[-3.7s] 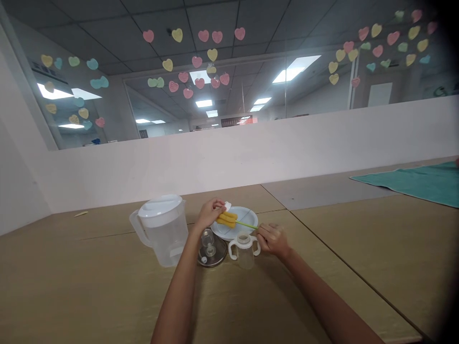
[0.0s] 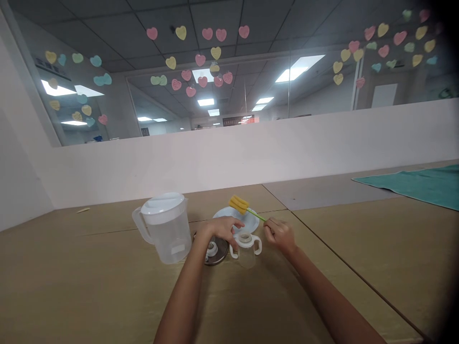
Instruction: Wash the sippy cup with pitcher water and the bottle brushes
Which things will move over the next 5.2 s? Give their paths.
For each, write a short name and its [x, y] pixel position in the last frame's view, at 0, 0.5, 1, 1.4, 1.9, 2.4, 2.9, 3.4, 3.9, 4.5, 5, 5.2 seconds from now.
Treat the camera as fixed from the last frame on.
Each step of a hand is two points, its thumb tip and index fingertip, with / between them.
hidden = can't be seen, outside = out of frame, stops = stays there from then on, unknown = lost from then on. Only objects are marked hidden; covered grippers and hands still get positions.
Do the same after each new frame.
yellow sponge bottle brush with green handle: [248, 210] [252, 202] [230, 160] [203, 145] [221, 161] [269, 226] [261, 232] [261, 232] [261, 232] [261, 232] hidden hidden
clear sippy cup with white handles: [246, 249] [249, 244] [231, 209] [217, 208] [219, 203] [241, 224] [251, 254] stops
clear straw with disc top and white weight: [203, 252] [203, 252] [203, 252] [203, 252] [203, 252] [203, 252] [203, 252] hidden hidden [225, 220] [231, 229] [229, 228]
thin wire straw brush: [233, 226] [233, 226] [233, 226] [233, 226] [233, 226] [233, 226] [233, 226] [233, 226] [235, 216] [240, 184] [232, 210] [231, 212]
left hand: [235, 251]/[245, 228] [245, 252]/[250, 233] [233, 213]/[231, 199] [218, 214]/[222, 200] [216, 206]/[227, 196] [246, 229]/[240, 210] [260, 262]/[252, 234] [204, 237]/[206, 240] [202, 245]/[204, 248] [226, 220]/[228, 219] [233, 230]/[235, 228] [231, 229]/[233, 227]
right hand: [269, 224]/[266, 230] [270, 223]/[266, 228] [273, 211]/[266, 199] [261, 195]/[249, 198] [275, 198]/[263, 202] [291, 248]/[282, 245] [272, 230]/[271, 229] [245, 221]/[240, 223] [239, 204]/[237, 206] [239, 188]/[235, 181] [222, 199]/[233, 220] [222, 205]/[231, 221]

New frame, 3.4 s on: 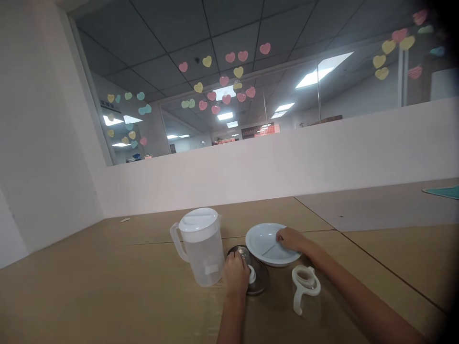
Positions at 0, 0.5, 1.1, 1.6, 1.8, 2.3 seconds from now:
clear straw with disc top and white weight: hidden hidden [268, 237] [276, 248] stops
thin wire straw brush: [270, 248] [274, 234] [284, 199] [279, 229] stops
left hand: [240, 256]/[241, 259] [237, 264]/[239, 268] [266, 239]/[267, 237] [274, 251]/[276, 248] stops
right hand: [283, 239]/[277, 241] [276, 220]/[274, 222] [280, 203]/[274, 195] [265, 216]/[279, 241] [264, 222]/[275, 241] [265, 222]/[278, 245]

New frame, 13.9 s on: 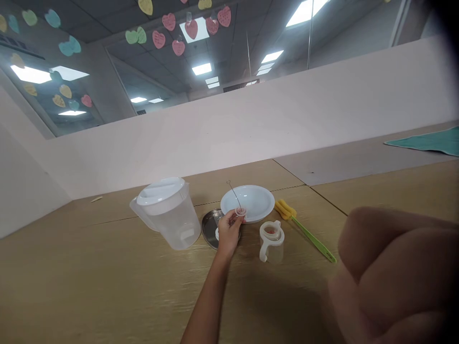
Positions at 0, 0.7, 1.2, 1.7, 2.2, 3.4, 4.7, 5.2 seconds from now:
clear straw with disc top and white weight: [240, 213] [240, 213] [237, 213] [233, 213] [225, 213] [234, 214] hidden [256, 200]
thin wire straw brush: [235, 195] [235, 196] [234, 198] [225, 206] hidden [247, 195] [237, 213] [237, 213]
left hand: [244, 214]/[245, 212] [244, 215]/[245, 213] [243, 215]/[244, 213] [236, 212]/[241, 214] [233, 212]/[236, 207] [237, 215]/[240, 213] [215, 234]/[222, 231] [216, 224]/[216, 227]

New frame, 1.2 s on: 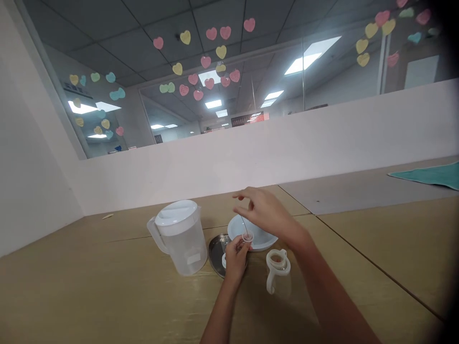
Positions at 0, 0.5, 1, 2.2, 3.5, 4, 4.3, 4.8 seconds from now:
white screw collar ring: [224, 260] [224, 260] [224, 260] [224, 260] [224, 260] [231, 255] [232, 253] [235, 253]
clear straw with disc top and white weight: [247, 238] [243, 237] [235, 237] [243, 238] hidden [264, 226] [268, 227] [269, 235]
thin wire straw brush: [244, 223] [238, 230] hidden [256, 220] [246, 237] stops
left hand: [252, 240]/[253, 238] [245, 236]/[250, 239] [243, 236]/[245, 232] [246, 240]/[249, 238] [224, 259]/[231, 257] [225, 248]/[225, 251] [228, 246]/[226, 251] [232, 247]/[230, 251]
right hand: [239, 207]/[235, 203] [239, 223]/[236, 229] [242, 234]/[238, 238] [261, 206]/[260, 206] [262, 243]/[260, 242] [258, 220]/[256, 222] [264, 224]/[263, 224] [262, 232]/[261, 231]

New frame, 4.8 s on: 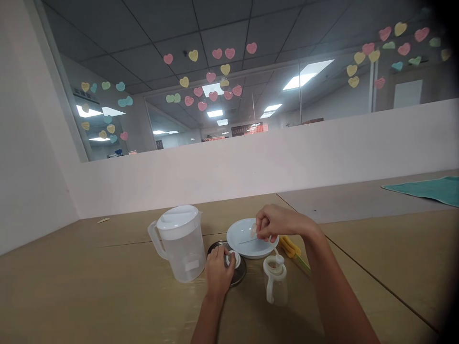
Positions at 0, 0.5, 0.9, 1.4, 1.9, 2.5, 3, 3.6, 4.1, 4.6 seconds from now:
clear sippy cup with white handles: [276, 280] [276, 280] [276, 280] [276, 280] [276, 280] [276, 280] [276, 280] [276, 280] [276, 280] [254, 286]
white screw collar ring: [235, 259] [237, 260] [237, 262] [238, 264] [238, 265] [234, 262] [226, 251] [218, 257] [228, 240] [257, 262]
clear straw with disc top and white weight: [269, 240] [266, 243] [261, 246] [265, 244] [268, 249] [266, 273] [269, 284] stops
clear silicone spout: hidden hidden hidden hidden hidden hidden [219, 253] [214, 254] [224, 233] [260, 250]
left hand: [231, 253]/[229, 258] [232, 253]/[230, 257] [233, 254]/[231, 258] [234, 255]/[232, 259] [235, 256]/[232, 260] [230, 252]/[230, 255] [218, 249]/[218, 250] [212, 249]/[214, 251] [224, 250]/[222, 245] [262, 270]/[255, 271]
right hand: [262, 238]/[261, 237] [258, 241]/[258, 239] [254, 246]/[254, 242] [263, 240]/[249, 232] [260, 248]/[260, 232] [264, 281]/[251, 255] [229, 269]/[226, 248] [219, 262]/[223, 257] [232, 243]/[231, 233] [260, 265]/[256, 252]

